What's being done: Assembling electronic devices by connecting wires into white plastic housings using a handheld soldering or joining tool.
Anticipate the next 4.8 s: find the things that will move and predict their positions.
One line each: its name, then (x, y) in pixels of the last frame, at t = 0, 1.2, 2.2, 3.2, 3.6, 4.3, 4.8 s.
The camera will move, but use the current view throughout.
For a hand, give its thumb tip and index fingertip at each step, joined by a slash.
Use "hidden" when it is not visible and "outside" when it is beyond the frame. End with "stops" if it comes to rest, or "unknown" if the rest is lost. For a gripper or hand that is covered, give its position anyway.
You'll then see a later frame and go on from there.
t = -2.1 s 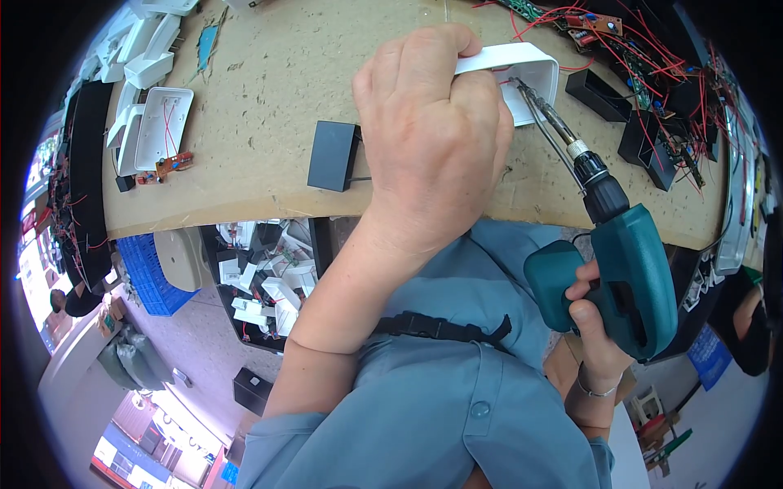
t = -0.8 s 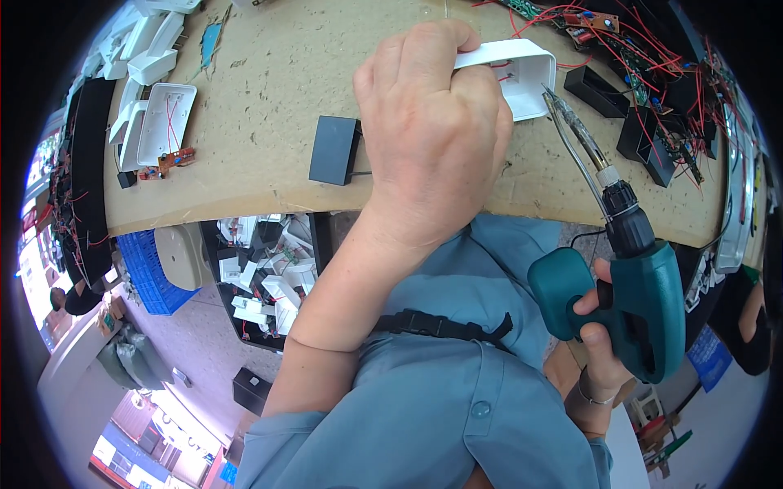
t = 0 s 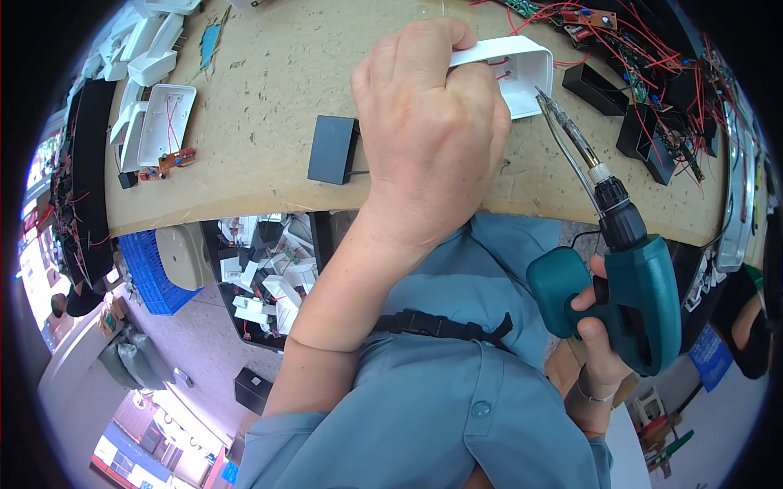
teal soldering gun: (636, 287) (652, 305) (657, 300) (657, 288) (661, 284) (670, 285) (672, 300)
white plastic housing: hidden (495, 62) (474, 59) (106, 147) (103, 154) stops
black box with wired circuit board: (333, 149) (333, 149) (327, 152) (156, 194) (131, 205) stops
white plastic housing: hidden hidden hidden outside outside (369, 32) (486, 127)
right hand: (581, 323)/(610, 261) (593, 343)/(624, 266) (600, 336)/(628, 265) (607, 317)/(642, 255) (610, 313)/(647, 248) (626, 320)/(656, 253) (630, 332)/(660, 262)

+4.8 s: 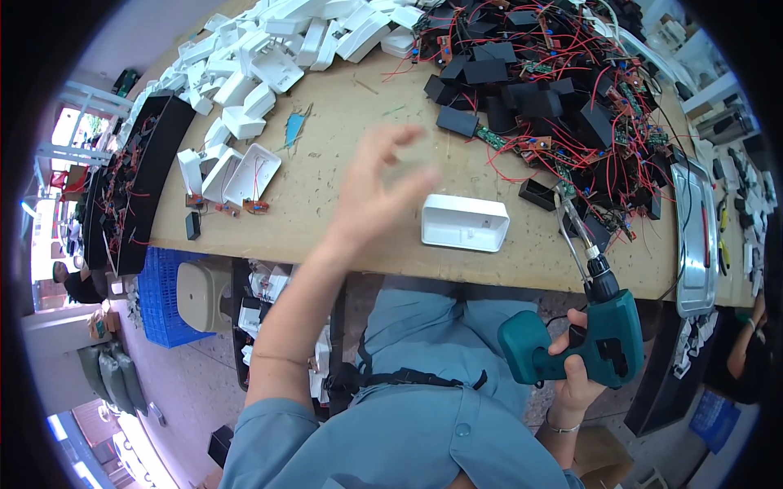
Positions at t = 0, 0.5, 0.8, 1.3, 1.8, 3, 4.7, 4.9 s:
teal soldering gun: (611, 330) (617, 331) (620, 322) (562, 266) (543, 236) (612, 305) (610, 326) (609, 329)
white plastic housing: (465, 224) (465, 224) (465, 224) (465, 224) (451, 224) (468, 211) (459, 190) (468, 207)
black box with wired circuit board: hidden hidden (303, 146) (307, 199) (328, 234) (369, 259) (373, 250) (379, 258)
left hand: (435, 171)/(425, 132) (443, 29)/(433, 18) (333, 116)/(356, 75) (375, 226)/(385, 209) (403, 261)/(410, 254) (463, 244)/(468, 234) (454, 203)/(451, 198) (463, 219)/(457, 220)
right hand: (574, 357)/(599, 307) (583, 353)/(608, 309) (583, 355)/(601, 300) (542, 310)/(537, 244) (535, 274)/(517, 222) (582, 343)/(590, 279) (571, 367)/(588, 302) (567, 370)/(586, 306)

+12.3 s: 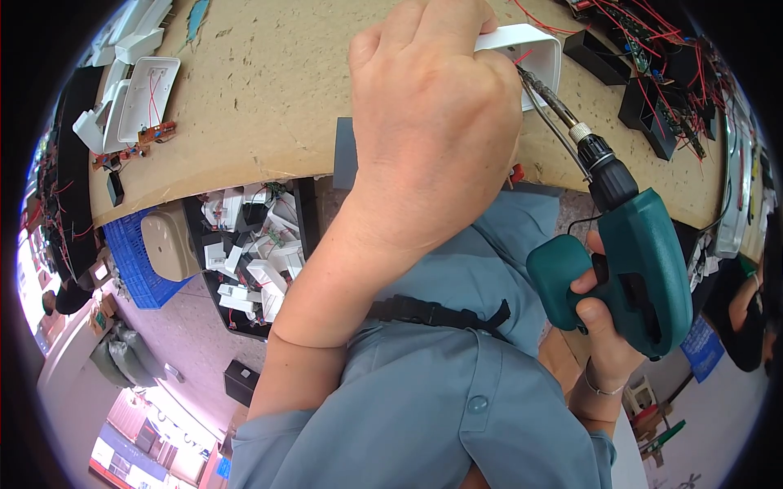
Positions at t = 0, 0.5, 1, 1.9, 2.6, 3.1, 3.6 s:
teal soldering gun: (639, 251) (648, 275) (680, 307) (672, 303) (698, 257) (652, 131) (643, 124)
white plastic housing: hidden hidden (511, 69) (506, 69) (494, 75) (478, 86) (508, 92)
black box with wired circuit board: (346, 153) (346, 153) (346, 153) (346, 153) (346, 153) (317, 143) (311, 142)
right hand: (577, 306)/(610, 237) (587, 322)/(623, 249) (626, 342)/(653, 263) (617, 339)/(642, 259) (659, 309)/(650, 210) (667, 191)/(601, 108) (658, 196)/(591, 103)

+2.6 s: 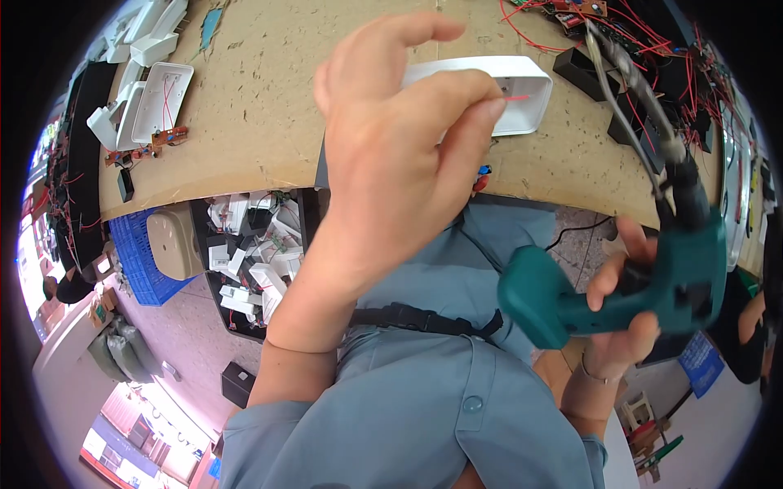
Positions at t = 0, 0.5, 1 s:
teal soldering gun: (685, 269) (638, 145) (627, 138)
white plastic housing: (480, 95) (464, 107) (494, 111)
left hand: (476, 105)/(481, 95) (471, 149)/(484, 124) (491, 87)/(501, 89)
right hand: (643, 320)/(639, 224) (652, 203)/(588, 124) (640, 208)/(578, 119)

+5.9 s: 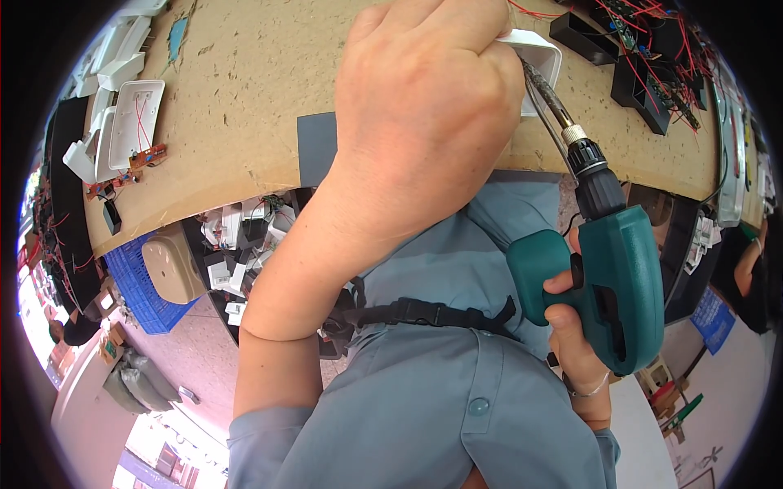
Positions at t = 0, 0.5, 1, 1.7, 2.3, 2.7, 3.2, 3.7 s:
teal soldering gun: (615, 269) (613, 287) (639, 322) (667, 294) (669, 265) (674, 260) (667, 258) (667, 258)
white plastic housing: hidden hidden (514, 71) (441, 50) (137, 125) (120, 192) (201, 233) hidden
black box with wired circuit board: (318, 148) (318, 148) (318, 148) (289, 164) (199, 211) (194, 216) hidden hidden
white housing with red wires and circuit board: (136, 123) (136, 123) (136, 123) (136, 123) (136, 123) (112, 162) (202, 217) hidden
right hand: (541, 313)/(569, 277) (536, 325)/(583, 255) (548, 356)/(592, 273) (619, 318)/(655, 250) (624, 291)/(654, 226) (627, 287)/(656, 218) (618, 286)/(648, 216) (614, 285)/(648, 213)

